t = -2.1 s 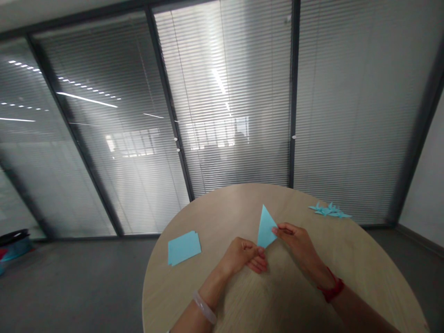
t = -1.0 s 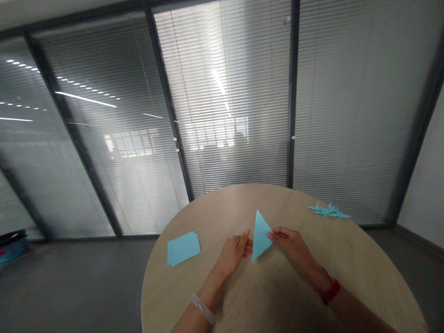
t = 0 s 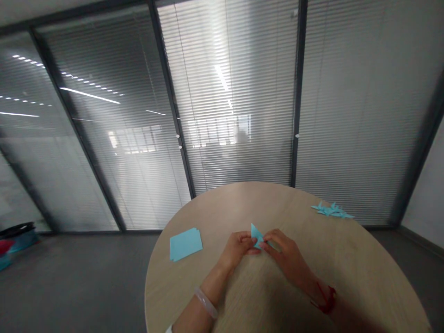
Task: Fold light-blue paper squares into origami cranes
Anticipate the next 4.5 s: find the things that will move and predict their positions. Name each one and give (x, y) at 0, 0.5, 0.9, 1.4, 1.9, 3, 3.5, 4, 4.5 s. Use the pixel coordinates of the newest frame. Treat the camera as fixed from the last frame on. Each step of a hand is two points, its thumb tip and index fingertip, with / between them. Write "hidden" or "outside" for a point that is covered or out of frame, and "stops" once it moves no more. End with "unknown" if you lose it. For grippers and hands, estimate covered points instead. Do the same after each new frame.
light-blue origami paper sheet: (257, 237) (269, 248) (269, 248) (268, 251) (266, 247) (264, 238) (263, 238) (262, 246) (263, 243)
left hand: (261, 241)/(262, 244) (269, 246)/(272, 250) (271, 246)/(271, 249) (265, 248)/(268, 254) (262, 246)/(265, 249) (259, 237)/(249, 225) (266, 240)/(264, 232) (265, 239)/(269, 248) (261, 235)/(262, 240)
right hand: (262, 243)/(262, 246) (265, 238)/(269, 240) (266, 237)/(267, 231) (266, 237)/(266, 236) (267, 235)/(267, 237) (272, 229)/(272, 231) (271, 231)/(270, 230) (267, 235)/(265, 236) (269, 232)/(268, 236)

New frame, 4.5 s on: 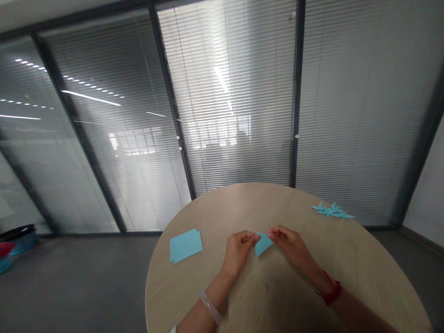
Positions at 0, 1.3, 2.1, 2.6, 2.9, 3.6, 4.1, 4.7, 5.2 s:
light-blue origami paper sheet: (262, 243) (273, 249) (271, 248) (266, 251) (265, 251) (263, 256) (240, 233) (257, 240) (261, 238)
left hand: (261, 236)/(261, 240) (271, 251)/(265, 259) (263, 251)/(262, 257) (260, 240)/(262, 251) (259, 240)/(261, 250) (260, 240)/(259, 248) (234, 223)/(235, 231) (262, 244)/(257, 230) (263, 245)/(260, 234)
right hand: (268, 233)/(267, 236) (270, 233)/(271, 241) (269, 233)/(269, 240) (264, 237)/(263, 243) (263, 238)/(266, 248) (261, 242)/(263, 253) (270, 232)/(274, 245) (265, 239)/(270, 252) (267, 235)/(267, 232)

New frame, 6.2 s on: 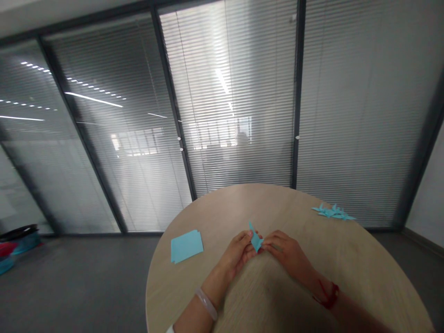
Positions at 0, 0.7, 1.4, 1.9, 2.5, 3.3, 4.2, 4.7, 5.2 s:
light-blue origami paper sheet: (255, 240) (256, 236) (257, 236) (259, 240) (272, 239) (271, 248) (269, 250) stops
right hand: (264, 244)/(261, 249) (265, 243)/(267, 246) (266, 247)/(269, 248) (268, 243)/(270, 248) (278, 226)/(280, 230) (268, 243)/(267, 226) (266, 239)/(267, 229) (266, 239)/(267, 231) (272, 230)/(273, 227)

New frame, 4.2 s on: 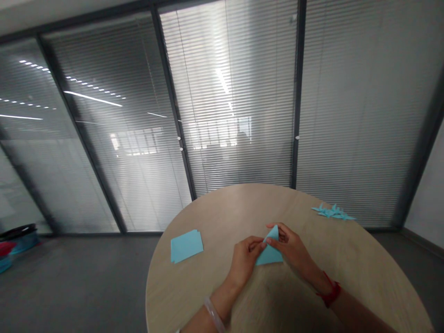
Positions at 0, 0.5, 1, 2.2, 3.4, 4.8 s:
light-blue origami paper sheet: (270, 250) (270, 251) (272, 252) (273, 253) (287, 238) (257, 241)
left hand: (267, 244)/(269, 243) (266, 243)/(270, 246) (266, 244)/(270, 249) (267, 245)/(269, 252) (269, 246)/(271, 256) (255, 232)/(258, 238)
right hand: (266, 239)/(267, 228) (266, 239)/(267, 230) (273, 229)/(273, 227) (273, 231)/(275, 239) (291, 220)/(292, 225) (271, 230)/(267, 223)

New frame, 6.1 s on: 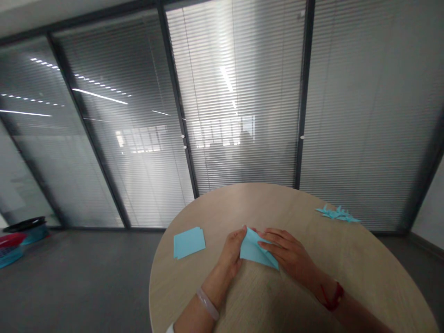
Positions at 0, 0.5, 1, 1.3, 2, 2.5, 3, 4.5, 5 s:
light-blue origami paper sheet: (256, 250) (257, 248) (255, 253) (254, 253) (260, 257) (260, 258) (260, 260) (263, 264) (262, 264)
right hand: (270, 250)/(257, 244) (269, 253)/(255, 247) (267, 255)/(256, 250) (266, 256)/(255, 250) (260, 249)/(269, 258) (261, 250)/(270, 259) (260, 253)/(268, 262) (263, 257)/(269, 266) (262, 258)/(268, 267)

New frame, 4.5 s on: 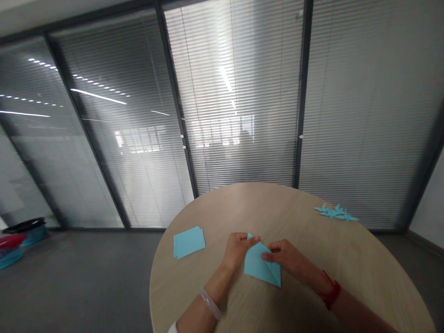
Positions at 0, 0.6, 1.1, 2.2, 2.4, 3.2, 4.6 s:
light-blue origami paper sheet: (262, 262) (261, 262) (260, 260) (260, 258) (260, 260) (244, 244) (261, 262)
left hand: (261, 237)/(253, 249) (263, 238)/(248, 248) (263, 241)/(250, 248) (263, 240)/(250, 246) (263, 240)/(250, 247) (248, 232)/(243, 230) (253, 231)/(251, 228)
right hand: (261, 255)/(268, 264) (260, 257)/(267, 265) (262, 252)/(273, 262) (262, 253)/(271, 263) (261, 253)/(273, 263) (266, 252)/(269, 264) (265, 255)/(279, 262)

